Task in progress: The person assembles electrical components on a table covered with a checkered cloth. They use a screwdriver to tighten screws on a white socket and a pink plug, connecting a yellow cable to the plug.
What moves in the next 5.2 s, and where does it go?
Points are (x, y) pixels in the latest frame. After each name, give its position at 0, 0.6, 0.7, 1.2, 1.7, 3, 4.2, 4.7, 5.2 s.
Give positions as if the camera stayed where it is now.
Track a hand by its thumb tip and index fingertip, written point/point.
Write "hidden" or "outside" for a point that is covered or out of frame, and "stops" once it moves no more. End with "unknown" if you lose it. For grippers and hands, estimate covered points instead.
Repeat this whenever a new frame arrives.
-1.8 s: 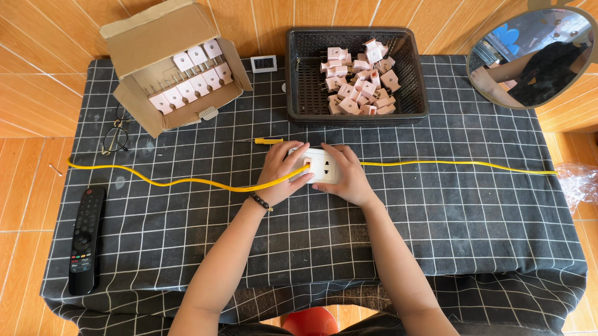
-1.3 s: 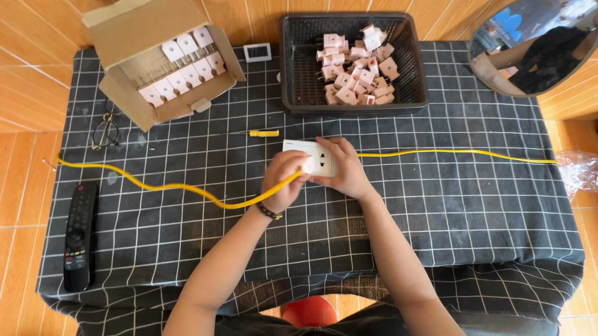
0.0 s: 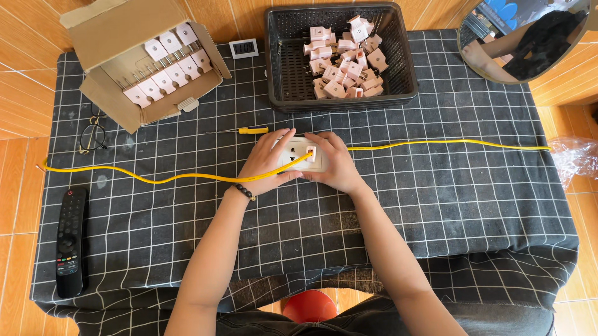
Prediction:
left hand: (300, 174)/(296, 131) (297, 173)/(298, 133) (297, 173)/(298, 133) (297, 172)/(298, 133) (297, 171)/(294, 128) (299, 171)/(297, 131) (300, 172)/(294, 127) (295, 158)/(290, 127) (279, 146)/(284, 137)
right hand: (302, 177)/(307, 135) (301, 177)/(309, 129) (302, 178)/(310, 129) (302, 179)/(308, 131) (302, 177)/(306, 131) (301, 178)/(306, 132) (314, 153)/(309, 130) (314, 154)/(306, 137) (311, 157)/(306, 138)

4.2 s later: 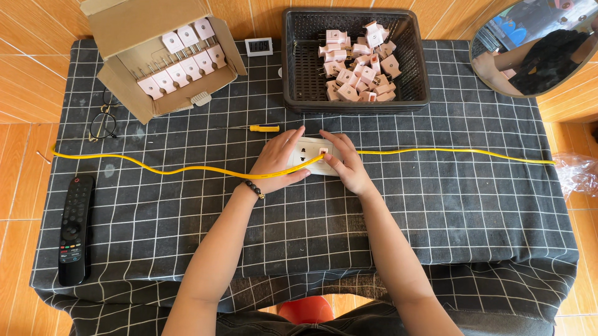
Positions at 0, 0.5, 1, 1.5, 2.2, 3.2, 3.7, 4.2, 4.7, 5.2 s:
left hand: (308, 173)/(305, 128) (304, 159)/(301, 128) (289, 146)/(294, 138) (290, 146)/(298, 136) stops
right hand: (325, 155)/(320, 132) (324, 156)/(317, 139) (321, 159)/(316, 140) (312, 177)/(323, 137) (316, 153)/(322, 139) (330, 150)/(341, 121) (331, 150)/(328, 138) stops

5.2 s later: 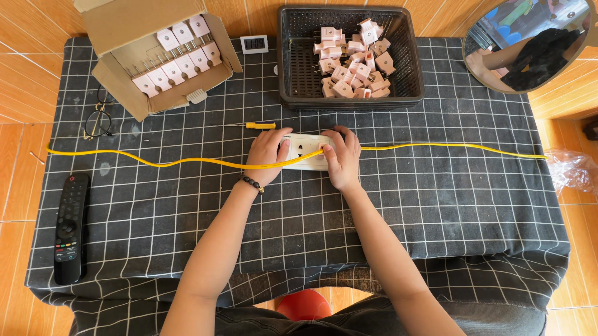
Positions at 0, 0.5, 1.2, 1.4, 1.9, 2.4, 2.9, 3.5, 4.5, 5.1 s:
left hand: (289, 142)/(292, 130) (289, 142)/(293, 128) (286, 141)/(287, 120) (287, 142)/(291, 128) (288, 142)/(289, 123) (287, 141)/(284, 115) (287, 140)/(288, 120) (288, 141)/(292, 128) (313, 301)/(317, 304) (311, 326)/(319, 327)
right hand: (326, 145)/(323, 134) (327, 145)/(322, 133) (327, 145)/(322, 130) (325, 145)/(320, 133) (326, 145)/(327, 124) (326, 144)/(330, 122) (326, 143)/(328, 125) (324, 142)/(321, 131) stops

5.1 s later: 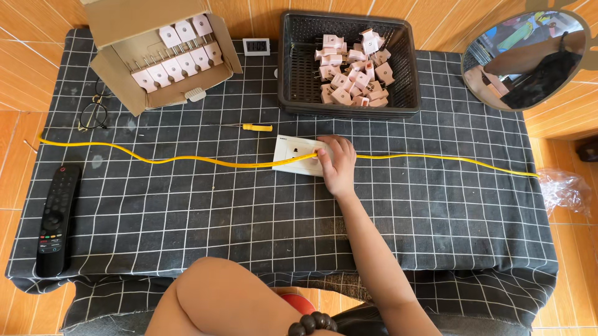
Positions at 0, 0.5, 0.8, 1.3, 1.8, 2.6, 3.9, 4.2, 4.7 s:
white socket box: (303, 156) (303, 159) (306, 157) (307, 157) (304, 157) (377, 151) (421, 150) stops
pink plug: (319, 152) (318, 155) (320, 154) (322, 155) (322, 157) (287, 138) (323, 137) stops
yellow plug cable: (179, 158) (179, 158) (179, 158) (179, 158) (181, 163) (150, 165) (183, 142) stops
yellow-handled screwdriver: (253, 127) (253, 127) (253, 127) (253, 127) (253, 127) (253, 127) (253, 127) (262, 130) (270, 136)
yellow socket cord: (448, 158) (448, 158) (448, 158) (448, 158) (448, 158) (481, 128) (494, 143) stops
left hand: (296, 334)/(304, 335) (260, 246)/(283, 246) (320, 275)/(329, 265) (306, 182)/(302, 140) (320, 164)/(323, 144) (287, 138)/(283, 124) (309, 156)/(316, 161) (262, 137)/(267, 122) (273, 137)/(272, 128)
right hand: (321, 149)/(318, 140) (322, 152)/(318, 143) (323, 150)/(320, 141) (322, 150)/(320, 141) (320, 161)/(318, 139) (366, 171)/(398, 151) (331, 138)/(321, 129) stops

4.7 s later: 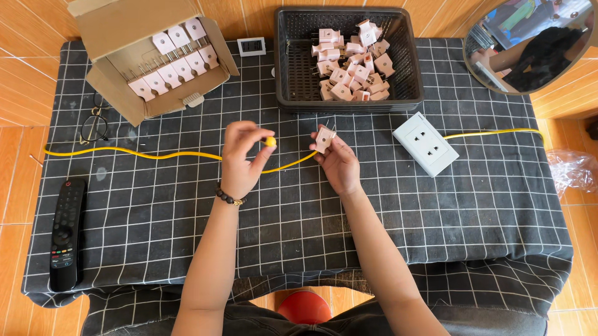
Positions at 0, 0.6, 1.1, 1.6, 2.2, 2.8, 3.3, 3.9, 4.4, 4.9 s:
left hand: (272, 142)/(271, 133) (270, 146)/(277, 138) (277, 150)/(282, 144) (271, 150)/(275, 143) (271, 152)/(271, 129) (269, 140)/(272, 144) (274, 141)/(274, 141) (273, 147)/(271, 120) (272, 143)/(275, 129) (271, 138)/(276, 136)
right hand: (335, 139)/(320, 125) (334, 140)/(321, 126) (332, 141)/(321, 127) (326, 146)/(323, 129) stops

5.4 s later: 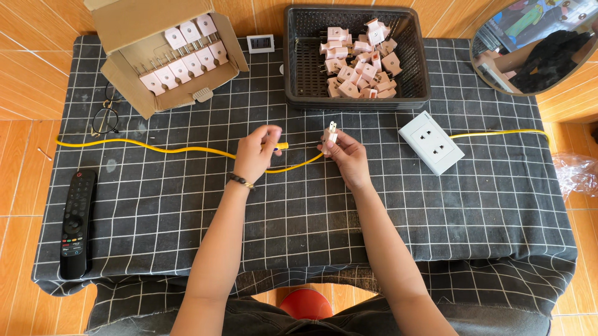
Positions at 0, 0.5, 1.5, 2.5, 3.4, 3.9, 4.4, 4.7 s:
pink plug: (331, 137) (332, 138) (330, 139) (332, 140) (337, 140) (350, 136) (361, 138) (361, 138)
yellow-handled screwdriver: (281, 146) (282, 142) (281, 142) (284, 147) (279, 138) (293, 163) stops
left hand: (278, 135)/(282, 132) (282, 141)/(282, 130) (277, 140)/(281, 134) (284, 140)/(287, 143) (280, 137)/(285, 133) (298, 161)/(298, 156) (296, 155)/(296, 151) (295, 156)/(296, 151)
right hand: (327, 141)/(328, 128) (327, 143)/(328, 129) (325, 143)/(327, 130) (328, 140)/(330, 131) (338, 134)/(334, 132) (348, 132)/(350, 128) (323, 147)/(321, 129) (302, 159)/(310, 135)

